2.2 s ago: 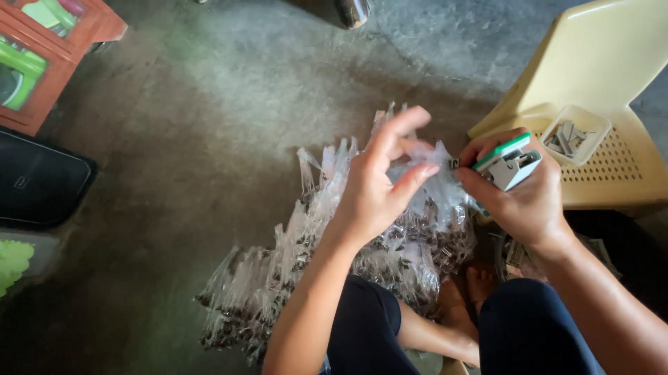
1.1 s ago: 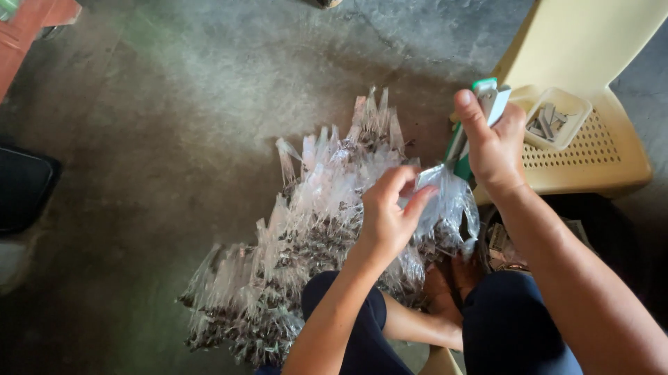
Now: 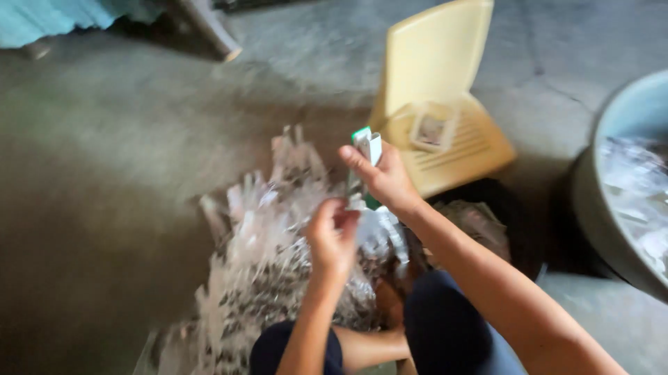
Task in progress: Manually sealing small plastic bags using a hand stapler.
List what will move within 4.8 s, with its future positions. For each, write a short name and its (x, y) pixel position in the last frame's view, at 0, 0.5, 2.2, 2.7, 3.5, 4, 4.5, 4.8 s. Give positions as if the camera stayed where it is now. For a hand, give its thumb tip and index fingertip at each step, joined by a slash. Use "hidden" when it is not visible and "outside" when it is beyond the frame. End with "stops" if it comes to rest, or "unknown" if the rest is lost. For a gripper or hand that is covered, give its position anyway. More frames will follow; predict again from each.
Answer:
green and white stapler: (366, 156) (455, 184) (424, 199) (564, 228) outside (483, 247) (464, 250) (435, 242)
bunch of clear bags with label: (378, 227) (406, 203) (399, 227) hidden hidden hidden hidden hidden
left hand: (359, 213)/(348, 206) (395, 199)/(386, 195) (414, 226)/(404, 210) (413, 278)/(416, 264) (354, 313)/(353, 300) (363, 309)/(363, 295) (381, 286)/(378, 270) (394, 251)/(398, 236)
right hand: (342, 149)/(355, 158) (422, 201)/(432, 187) (417, 216)/(422, 194) unknown

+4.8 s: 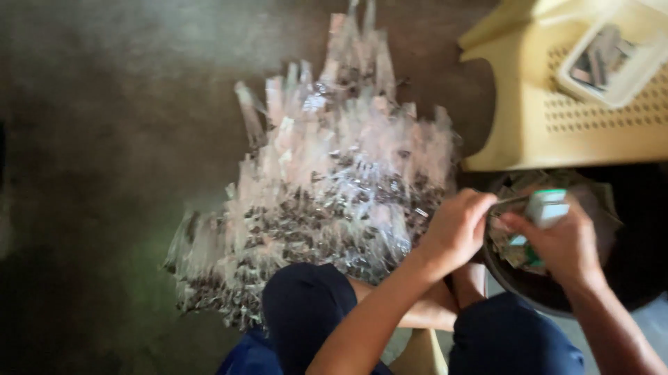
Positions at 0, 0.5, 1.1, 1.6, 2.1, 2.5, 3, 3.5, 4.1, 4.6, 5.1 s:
green and white stapler: (544, 214) (535, 168) (519, 142) outside outside (597, 128) (599, 108) (610, 132) (574, 103) outside hidden
printed paper label: (505, 204) (480, 166) (442, 143) (524, 244) (517, 223) (496, 213) (507, 108) (529, 133) (483, 113) outside (665, 291)
small clear plastic bag: hidden (366, 102) (408, 90) (528, 271) (512, 273) (521, 239) (452, 133) (488, 153) (475, 161) outside (576, 348)
small clear plastic bag: hidden hidden hidden hidden hidden hidden hidden (337, 109) (447, 83) (608, 344) (569, 346)
left hand: (480, 220)/(496, 204) (378, 105)/(368, 116) (398, 120)/(399, 121) (560, 266)/(614, 269) (509, 228)/(508, 205) (526, 213)/(515, 201) (449, 98)/(457, 77) (346, 121)/(347, 123) (422, 170)/(405, 169) (602, 344)/outside (547, 305)/(529, 294)
right hand: (511, 222)/(527, 210) (511, 176)/(522, 162) (486, 155)/(500, 135) (615, 237)/outside outside (616, 72)/(572, 116) (539, 127)/(560, 100) (558, 147)/(572, 128) (526, 122)/(573, 90) outside unknown

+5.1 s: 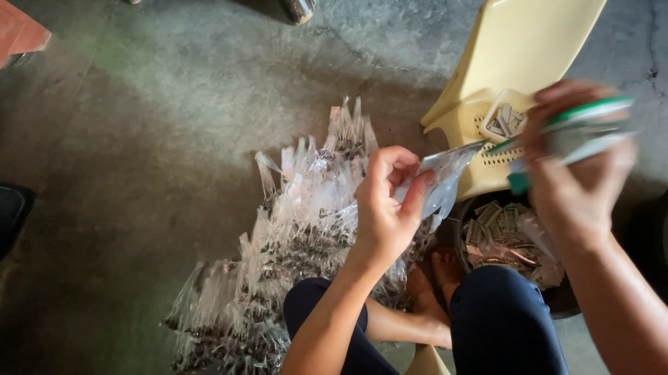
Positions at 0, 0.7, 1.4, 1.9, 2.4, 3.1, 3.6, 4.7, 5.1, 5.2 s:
green and white stapler: (572, 133) (511, 123) (502, 159) (450, 153) (505, 149) (525, 137) (475, 112) (490, 149) (489, 150) (451, 179)
printed paper label: (451, 155) (419, 136) (457, 157) (407, 156) (423, 157) (424, 159) (428, 166) (418, 159) (425, 145) (418, 156)
small clear plastic bag: (440, 187) (412, 177) (435, 171) (408, 175) (431, 191) (423, 201) (428, 206) (414, 189) (422, 174) (426, 179)
small clear plastic bag: (438, 187) (410, 180) hidden hidden hidden hidden hidden hidden hidden hidden
small clear plastic bag: hidden hidden (351, 193) (385, 119) (434, 151) (425, 192) (428, 206) hidden hidden hidden
left hand: (431, 180)/(418, 163) (409, 152)/(403, 145) (361, 205)/(359, 204) (381, 142)/(375, 138) (440, 166)/(425, 103) (422, 168)/(423, 152) (425, 179)/(416, 167) (408, 171)/(397, 160) (442, 187)/(387, 135) (429, 183)/(399, 145)
right hand: (518, 141)/(541, 120) (478, 131)/(482, 112) (479, 169)/(490, 155) (429, 167)/(435, 153) (460, 170)/(473, 142) (477, 146)/(497, 124) (449, 84)/(462, 122) (464, 158)/(467, 142) (450, 163)/(467, 149) (434, 174)/(445, 164)

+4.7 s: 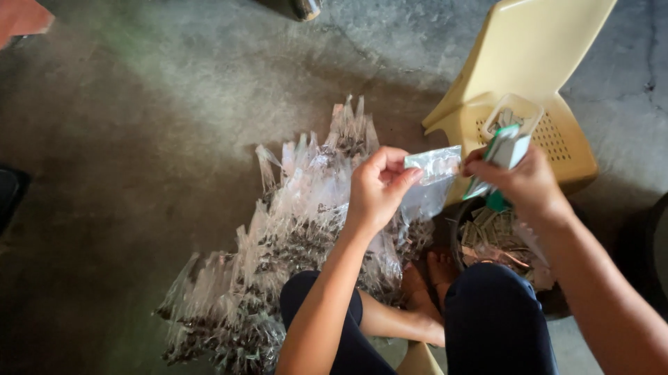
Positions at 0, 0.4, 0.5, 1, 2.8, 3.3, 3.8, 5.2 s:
green and white stapler: (501, 158) (500, 160) (462, 186) (488, 178) outside (610, 258) (521, 249) (506, 189)
printed paper label: (432, 165) (437, 152) (429, 161) (440, 182) hidden hidden hidden hidden
small clear plastic bag: (426, 194) (433, 179) (436, 184) (428, 133) hidden hidden hidden hidden
small clear plastic bag: hidden hidden hidden hidden hidden hidden (364, 175) (376, 141)
left hand: (421, 176)/(411, 164) (453, 193)/(401, 139) (439, 189)/(411, 150) (442, 182)/(406, 122) (397, 292)/(399, 282) (387, 273)/(387, 267) (367, 177)/(359, 180) (369, 154)/(367, 148)
right hand: (475, 166)/(478, 151) (461, 170)/(479, 158) (445, 180)/(456, 171) (457, 185)/(471, 177) outside (485, 238)/(483, 228) (514, 256)/(524, 247) (482, 193)/(492, 183)

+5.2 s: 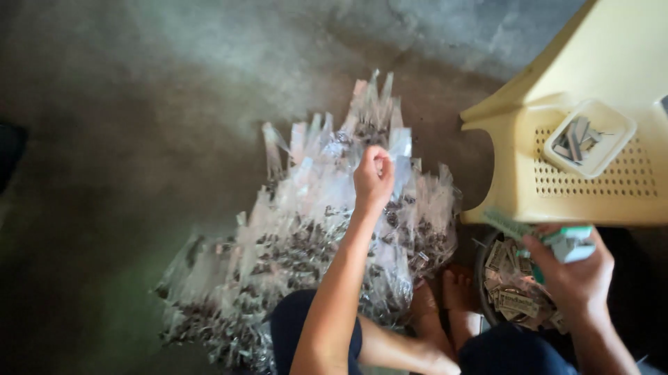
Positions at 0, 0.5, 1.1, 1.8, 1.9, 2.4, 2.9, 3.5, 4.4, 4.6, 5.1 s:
green and white stapler: (565, 246) (587, 217) (616, 254) (638, 225) (647, 229) (530, 200) (526, 194) (487, 198) (590, 206) (656, 214) (548, 179)
printed paper label: (507, 224) (494, 204) (497, 251) (493, 268) (477, 261) (472, 242) (475, 193) (427, 201) (479, 209) (472, 214) (467, 211)
small clear plastic bag: (398, 148) (465, 155) (499, 236) (485, 317) (470, 303) (473, 278) (449, 189) (441, 218) (468, 272) (446, 255) (454, 256)
small clear plastic bag: hidden hidden hidden hidden hidden hidden (311, 178) (390, 144) (465, 271) (443, 257) (452, 259)
left hand: (386, 163)/(384, 157) (440, 177)/(434, 165) (508, 297)/(477, 228) (488, 274)/(484, 254) (477, 266)/(472, 255) (471, 251)/(466, 237) (317, 189)/(319, 194) (380, 179)/(376, 170) (446, 237)/(457, 230) (443, 226)/(434, 206) (448, 221)/(448, 205)
right hand: (529, 244)/(545, 233) (534, 227)/(555, 207) (537, 261)/(572, 241) outside/(648, 184) (665, 206)/(648, 181) (520, 188)/(517, 184) (498, 200)/(503, 187) (460, 201)/(481, 193) (517, 221)/(535, 193) (570, 198)/(599, 172) (502, 180)/(510, 168)

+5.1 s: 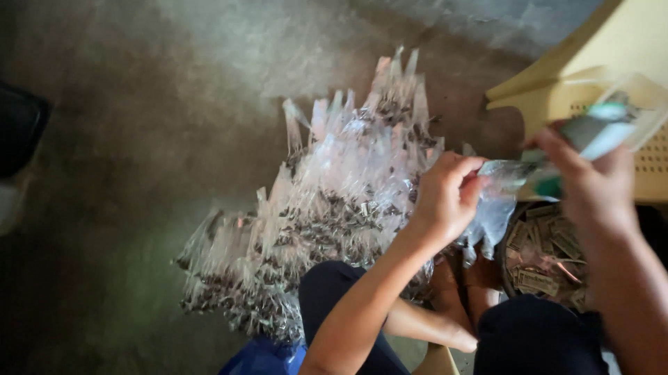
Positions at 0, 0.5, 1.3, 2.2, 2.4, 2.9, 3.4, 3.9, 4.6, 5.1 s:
green and white stapler: (584, 141) (557, 163) (527, 154) (648, 165) outside (620, 121) (628, 128) outside (651, 173) (582, 184)
printed paper label: (503, 171) (499, 165) (452, 157) (546, 169) (517, 178) (533, 189) (553, 198) (557, 188) (541, 166) (515, 163)
small clear plastic bag: (488, 214) (486, 143) (458, 182) (516, 245) (507, 244) (536, 241) (563, 249) (545, 227) (527, 217) (514, 195)
small clear plastic bag: hidden (336, 142) (425, 95) (515, 237) (507, 244) hidden hidden hidden hidden hidden
left hand: (483, 181)/(485, 165) (343, 156)/(340, 157) (419, 143)/(408, 127) (530, 200)/(562, 187) (512, 191)/(515, 155) (537, 193)/(520, 188) (554, 209)/(543, 199) (541, 201)/(531, 190) (528, 181)/(497, 166) (555, 221)/(487, 142)
right hand: (538, 142)/(546, 132) (530, 173)/(536, 156) (489, 169)/(508, 149) (580, 188)/(600, 148) outside (580, 89)/(586, 130) (595, 97)/(596, 138) outside (589, 167)/(618, 162) (540, 185)/(572, 167)

